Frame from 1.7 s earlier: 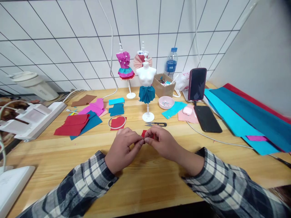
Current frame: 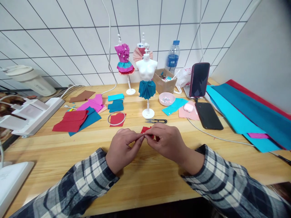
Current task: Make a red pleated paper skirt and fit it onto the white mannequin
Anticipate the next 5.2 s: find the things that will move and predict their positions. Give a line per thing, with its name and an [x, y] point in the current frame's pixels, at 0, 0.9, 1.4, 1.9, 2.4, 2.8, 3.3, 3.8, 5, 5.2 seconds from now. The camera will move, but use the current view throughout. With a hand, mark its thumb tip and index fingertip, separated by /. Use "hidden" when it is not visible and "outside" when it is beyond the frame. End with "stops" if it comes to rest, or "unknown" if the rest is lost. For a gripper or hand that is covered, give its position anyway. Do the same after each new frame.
left hand: [143, 138]/[145, 140] [141, 136]/[142, 138] [139, 135]/[143, 137] [141, 138]/[142, 142] [143, 140]/[147, 139] [143, 142]/[150, 143] [140, 140]/[146, 140] [138, 138]/[144, 140] [150, 147]/[154, 137] [155, 154]/[153, 148]
right hand: [147, 136]/[145, 137] [144, 136]/[141, 135] [144, 136]/[141, 135] [145, 137]/[144, 138] [149, 130]/[153, 131] [173, 88]/[173, 85] [176, 70]/[173, 68] [141, 135]/[141, 135] [159, 128]/[158, 131] [165, 128]/[163, 130]

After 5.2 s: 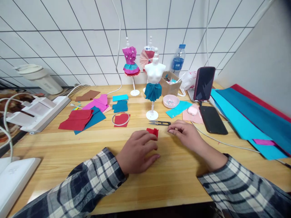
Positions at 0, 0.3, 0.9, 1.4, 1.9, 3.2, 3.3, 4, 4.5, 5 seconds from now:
thin white tape roll: [121, 119] [121, 119] [121, 119] [121, 119] [121, 119] [116, 118] [116, 120] [143, 127] [139, 129] [138, 130]
small flat red paper square: [121, 121] [121, 121] [121, 121] [121, 121] [121, 121] [121, 121] [122, 126] [121, 133] stops
left hand: [159, 155]/[157, 150] [170, 163]/[163, 151] [170, 157]/[164, 144] [169, 156]/[163, 146] [167, 153]/[163, 146] [118, 119]/[120, 120] [115, 117]/[119, 116] [144, 136]/[146, 139] stops
right hand: [169, 130]/[167, 132] [168, 133]/[165, 135] [172, 135]/[166, 135] [171, 136]/[169, 138] [174, 135]/[169, 134] [148, 137]/[144, 137] [148, 136]/[144, 137] [146, 135]/[149, 126] [148, 136]/[146, 134] [148, 136]/[145, 132]

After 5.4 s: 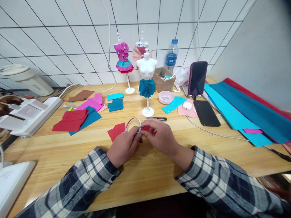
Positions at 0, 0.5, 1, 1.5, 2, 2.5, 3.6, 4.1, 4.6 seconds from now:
thin white tape roll: [134, 127] [126, 120] [108, 121] [116, 114] stops
left hand: [141, 134]/[142, 137] [127, 126]/[126, 135] [119, 127]/[118, 128] [134, 133]/[134, 133] [139, 137]/[138, 145] [138, 132]/[138, 145] [140, 138]/[139, 142] [138, 137]/[141, 141] [140, 139]/[142, 142]
right hand: [143, 131]/[142, 126] [150, 125]/[148, 129] [154, 120]/[153, 121] [147, 129]/[145, 131] [141, 137]/[143, 138] [145, 132]/[142, 131] [142, 136]/[139, 138] [142, 137]/[138, 136] [143, 137]/[142, 138]

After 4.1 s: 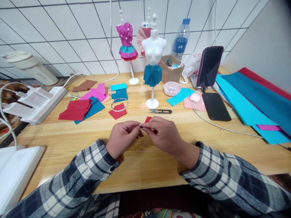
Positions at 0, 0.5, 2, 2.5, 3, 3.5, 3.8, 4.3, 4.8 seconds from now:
left hand: [141, 128]/[144, 132] [143, 130]/[145, 133] [138, 130]/[144, 130] [140, 131]/[146, 130] [142, 130]/[145, 130] [143, 133]/[150, 127] [149, 138]/[153, 129] [166, 136]/[159, 128] [167, 136]/[161, 129]
right hand: [145, 128]/[141, 127] [146, 128]/[145, 129] [157, 110]/[154, 108] [144, 126]/[143, 127] [146, 126]/[145, 128] [148, 126]/[145, 127] [169, 114]/[167, 116] [167, 117]/[164, 119] [173, 119]/[165, 120]

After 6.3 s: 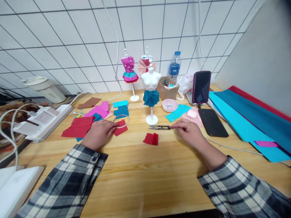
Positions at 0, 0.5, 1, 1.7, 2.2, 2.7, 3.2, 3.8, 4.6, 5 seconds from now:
thin white tape roll: [121, 121] [110, 122] [135, 126] [134, 133] [133, 135] [134, 140] [116, 124] [118, 125] stops
left hand: [116, 128]/[119, 127] [114, 129]/[116, 124] [127, 134]/[127, 130] [139, 145]/[142, 141] [139, 144]/[142, 143] [138, 142]/[140, 145] [118, 128]/[120, 127] [143, 146]/[143, 150] [142, 144]/[147, 143] [139, 141]/[140, 144]
right hand: [178, 127]/[170, 128] [157, 141]/[147, 143] [148, 137]/[144, 119] [142, 142]/[143, 134] [144, 141]/[145, 138] [142, 141]/[141, 142] [149, 134]/[148, 137] [143, 142]/[144, 143] [144, 140]/[143, 141] [143, 140]/[139, 141]

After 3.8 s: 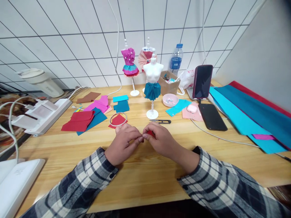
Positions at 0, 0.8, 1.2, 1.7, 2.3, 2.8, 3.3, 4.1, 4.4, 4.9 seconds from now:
left hand: [144, 138]/[143, 142] [143, 136]/[148, 135] [140, 134]/[141, 136] [134, 133]/[141, 136] [141, 135]/[143, 137] [140, 134]/[143, 137] [141, 136]/[143, 139] [141, 136]/[142, 139] [142, 137]/[145, 139] [143, 141]/[148, 142]
right hand: [144, 135]/[145, 136] [145, 133]/[144, 133] [144, 133]/[140, 134] [144, 135]/[139, 132] [144, 135]/[143, 135] [144, 135]/[142, 134] [145, 135]/[143, 136] [144, 134]/[141, 135] [148, 132]/[148, 133] [197, 73]/[202, 70]

